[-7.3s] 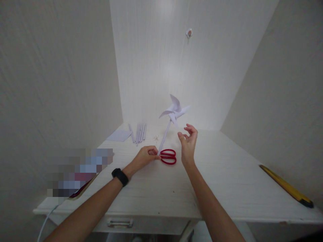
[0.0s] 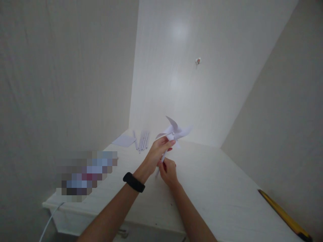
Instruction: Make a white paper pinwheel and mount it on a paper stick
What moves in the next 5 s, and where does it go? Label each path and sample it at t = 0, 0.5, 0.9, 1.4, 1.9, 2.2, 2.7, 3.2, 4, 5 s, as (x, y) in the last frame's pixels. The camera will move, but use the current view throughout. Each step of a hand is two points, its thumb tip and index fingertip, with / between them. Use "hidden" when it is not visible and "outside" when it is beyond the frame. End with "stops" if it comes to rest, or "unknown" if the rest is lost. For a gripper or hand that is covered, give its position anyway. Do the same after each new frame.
white paper pinwheel on a stick: (174, 134) (172, 130) (168, 128) (159, 125) (156, 124) (158, 123) (157, 123) (159, 126) (171, 129) (170, 125)
left hand: (175, 140)/(177, 138) (174, 131)/(174, 129) (170, 130)/(170, 128) (161, 127)/(159, 125) (151, 125)/(152, 125) (149, 123)/(148, 119) (154, 125)/(152, 123) (157, 126)/(155, 124) (172, 130)/(169, 126) (170, 135)/(165, 125)
right hand: (160, 160)/(160, 166) (160, 160)/(162, 167) (156, 161)/(157, 164) (154, 160)/(156, 162) (157, 158)/(159, 162) stops

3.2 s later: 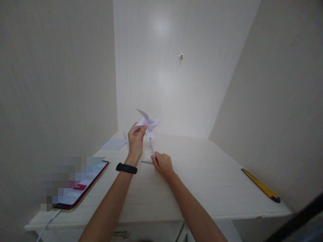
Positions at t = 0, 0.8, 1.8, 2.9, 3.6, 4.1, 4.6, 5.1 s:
white paper pinwheel on a stick: (149, 125) (161, 127) (159, 123) (156, 120) (162, 121) (162, 121) (159, 120) (172, 132)
left hand: (147, 126)/(145, 123) (161, 127)/(158, 124) (161, 133)/(155, 123) (156, 134)/(155, 132) (158, 136)/(159, 134) (159, 137)/(157, 134) (160, 138)/(158, 134) (163, 142)/(164, 141)

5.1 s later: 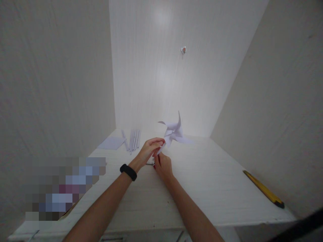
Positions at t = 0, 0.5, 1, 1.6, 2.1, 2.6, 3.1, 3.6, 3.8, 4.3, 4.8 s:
white paper pinwheel on a stick: (173, 132) (171, 129) (152, 117) (149, 117) (150, 117) (153, 118) (163, 119) (164, 121) stops
left hand: (163, 143)/(165, 142) (163, 144)/(163, 142) (156, 137)/(155, 136) (155, 138)/(154, 137) (156, 142)/(155, 141) (155, 144)/(155, 142) (155, 144)/(156, 143) (207, 225)/(214, 208) outside/(216, 229) unknown
right hand: (156, 154)/(154, 156) (156, 154)/(154, 157) (157, 153)/(157, 153) (160, 153)/(159, 153) (161, 152)/(160, 153) (161, 152)/(161, 152) (166, 152)/(165, 153) stops

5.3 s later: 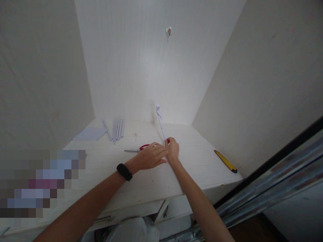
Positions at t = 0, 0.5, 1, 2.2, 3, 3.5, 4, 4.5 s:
white paper pinwheel on a stick: (158, 112) (175, 120) (192, 126) (188, 128) stops
left hand: (167, 163)/(167, 155) (160, 147)/(151, 153) (160, 147)/(151, 152) (152, 141)/(148, 141) (142, 145)/(138, 150) stops
right hand: (167, 141)/(166, 142) (188, 142)/(188, 143) (204, 144)/(204, 145) (141, 140)/(136, 135) (133, 145)/(128, 144) stops

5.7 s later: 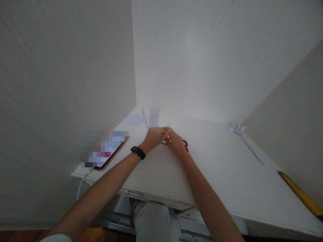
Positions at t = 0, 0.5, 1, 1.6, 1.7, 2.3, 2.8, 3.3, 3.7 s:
left hand: (170, 130)/(165, 136) (146, 126)/(141, 116) (142, 128)/(140, 121) (141, 127)/(141, 124) (142, 127)/(141, 124) (143, 126)/(140, 124) (138, 124)/(140, 125) (139, 125)/(139, 126) (140, 126)/(140, 127)

